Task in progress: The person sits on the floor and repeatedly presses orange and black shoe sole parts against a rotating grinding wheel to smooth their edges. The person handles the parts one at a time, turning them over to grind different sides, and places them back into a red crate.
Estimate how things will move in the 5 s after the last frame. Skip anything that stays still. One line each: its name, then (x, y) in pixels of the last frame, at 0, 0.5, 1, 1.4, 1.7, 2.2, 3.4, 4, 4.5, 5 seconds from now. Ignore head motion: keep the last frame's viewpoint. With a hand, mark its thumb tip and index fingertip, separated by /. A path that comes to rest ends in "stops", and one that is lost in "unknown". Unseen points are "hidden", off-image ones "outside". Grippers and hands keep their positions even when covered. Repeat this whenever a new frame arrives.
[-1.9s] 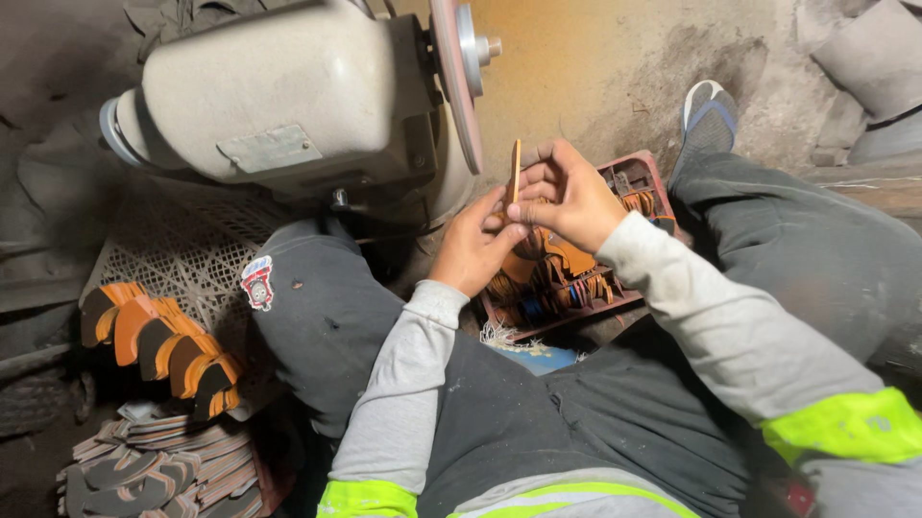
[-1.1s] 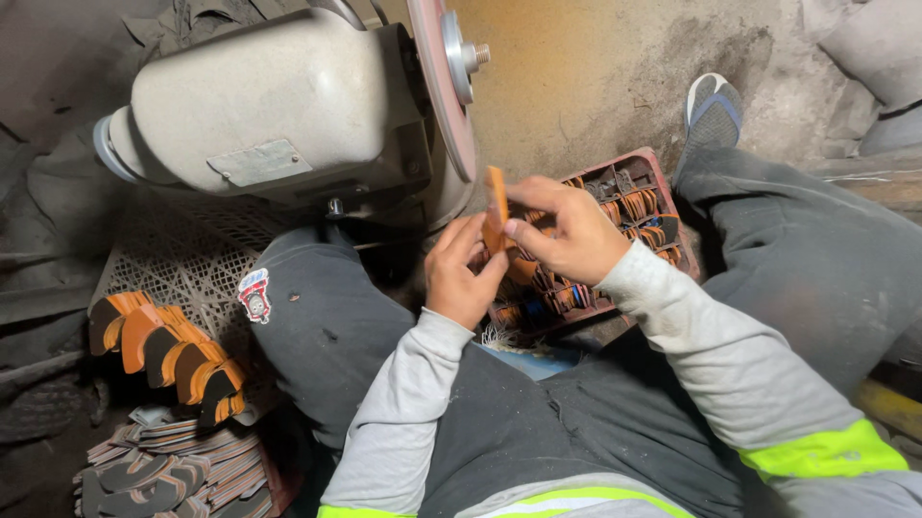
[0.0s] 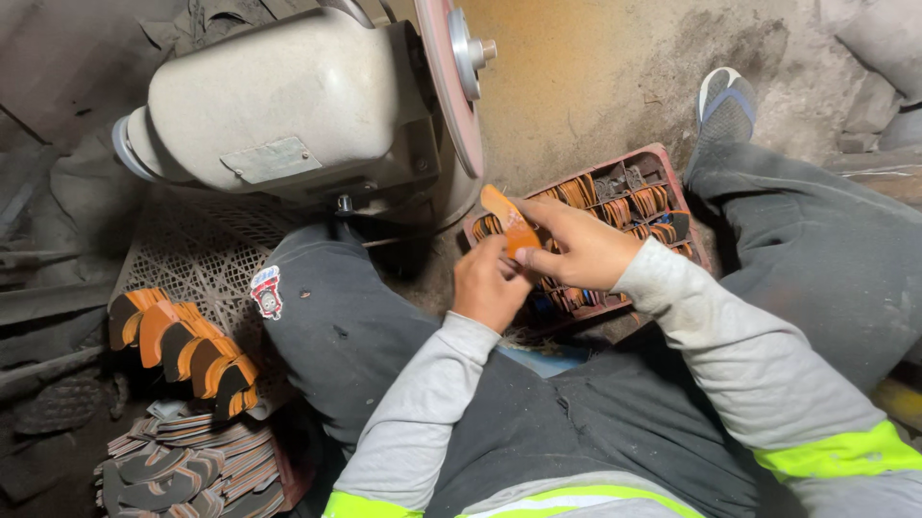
curved orange sole piece with pale mark: (510, 222) (519, 199) (479, 148) (506, 189) (475, 143) (505, 195) (520, 179) (479, 143) (497, 206) (511, 185)
left hand: (530, 269)/(518, 243) (521, 227)/(513, 196) (493, 196)/(508, 181) (514, 227)/(515, 212) (489, 189)/(502, 174) (511, 230)/(511, 214) (532, 238)/(501, 194) (495, 193)/(502, 172) (511, 260)/(494, 218) (522, 241)/(504, 202)
right hand: (523, 252)/(505, 207) (531, 188)/(524, 169) (521, 175)/(481, 137) (543, 202)/(511, 181) (512, 173)/(479, 130) (552, 201)/(517, 181) (530, 192)/(549, 183) (512, 175)/(483, 124) (548, 234)/(502, 198) (536, 207)/(509, 182)

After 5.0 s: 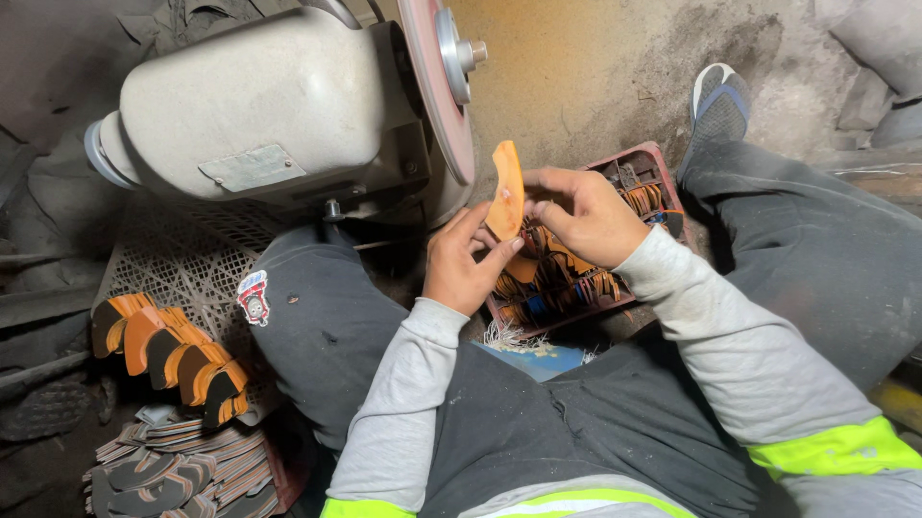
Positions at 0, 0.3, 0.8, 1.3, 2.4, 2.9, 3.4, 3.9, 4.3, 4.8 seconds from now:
curved orange sole piece with pale mark: (507, 190) (480, 152) (484, 205) (556, 226) (576, 259) stops
curved orange sole piece: (520, 268) (520, 268) (518, 263) (516, 259) (498, 247) (527, 240) (483, 157) (511, 199) (482, 151) (494, 175)
left hand: (518, 245)/(501, 206) (494, 204)/(497, 175) (509, 255)/(502, 211) (523, 276)/(509, 241) (503, 263)/(488, 236) (516, 265)/(532, 258) (499, 204)/(501, 180) (510, 243)/(498, 218) (496, 202)/(500, 178) (507, 222)/(509, 197)
right hand: (534, 211)/(506, 186) (513, 189)/(481, 133) (528, 241)/(487, 183) (572, 215)/(573, 206) (520, 281)/(509, 253) (540, 229)/(535, 212) (508, 172)/(484, 124) (546, 212)/(516, 188) (513, 178)/(481, 124) (522, 202)/(493, 149)

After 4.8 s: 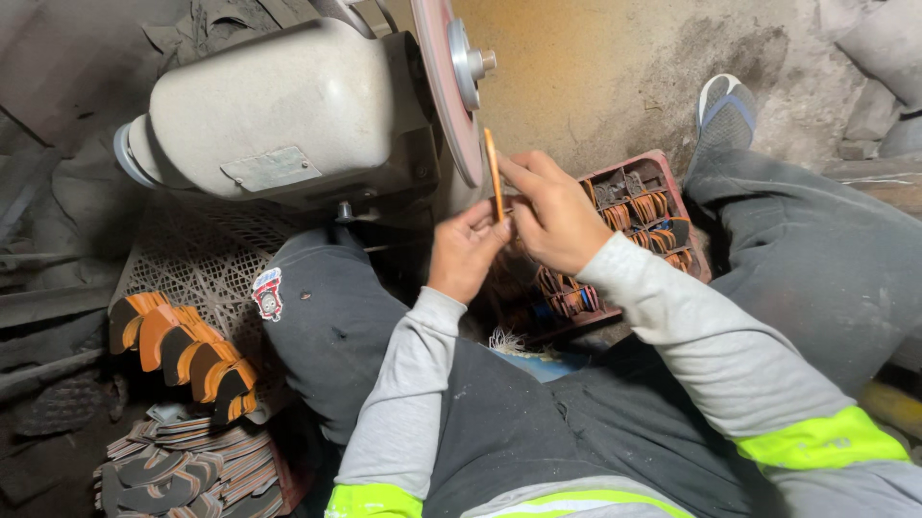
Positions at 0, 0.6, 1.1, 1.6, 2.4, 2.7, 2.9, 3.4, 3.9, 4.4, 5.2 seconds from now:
curved orange sole piece: (494, 176) (490, 199) (480, 152) (511, 199) (489, 191) (513, 189) (485, 153) (487, 182) (522, 219) (490, 170) (497, 206)
left hand: (509, 223)/(511, 199) (513, 246)/(513, 219) (498, 197)/(505, 180) (515, 245)/(500, 215) (516, 242)/(513, 211) (523, 237)/(518, 212) (505, 208)/(509, 187) (504, 234)/(514, 220) (518, 259)/(486, 216) (511, 214)/(508, 177) (522, 248)/(505, 218)
right hand: (523, 203)/(494, 151) (529, 224)/(493, 181) (509, 178)/(482, 121) (544, 214)/(511, 184) (535, 215)/(492, 167) (543, 203)/(513, 164) (517, 187)/(490, 132) (520, 217)/(489, 162) (544, 223)/(535, 195) (523, 179)/(494, 144) (545, 217)/(505, 191)

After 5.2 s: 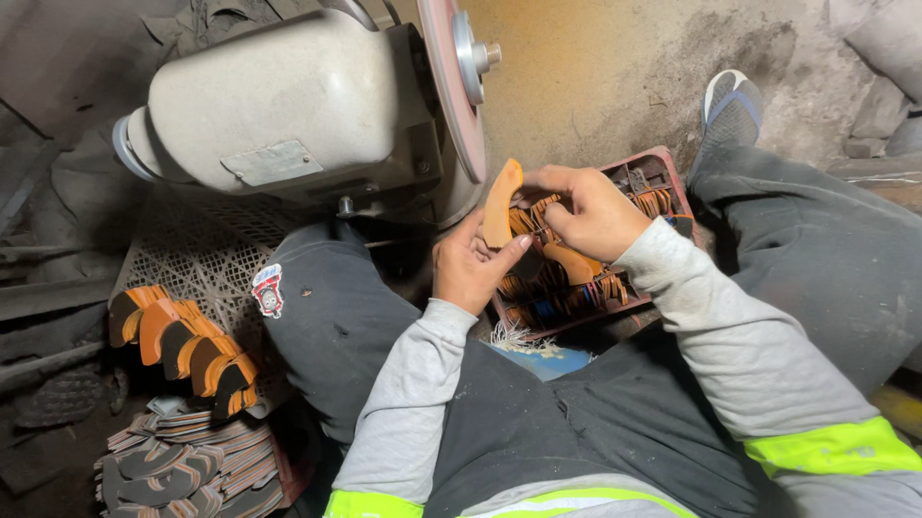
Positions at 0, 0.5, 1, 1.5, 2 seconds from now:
curved orange sole piece: (500, 201) (493, 183) (561, 234) (557, 247) (562, 231)
left hand: (524, 244)/(508, 214) (515, 226)/(523, 203) (539, 256)/(520, 235) (535, 267)/(517, 245) (541, 247)/(515, 215)
right hand: (549, 213)/(509, 186) (532, 200)/(492, 160) (570, 232)/(577, 226) (573, 278)/(581, 240) (566, 251)/(574, 230)

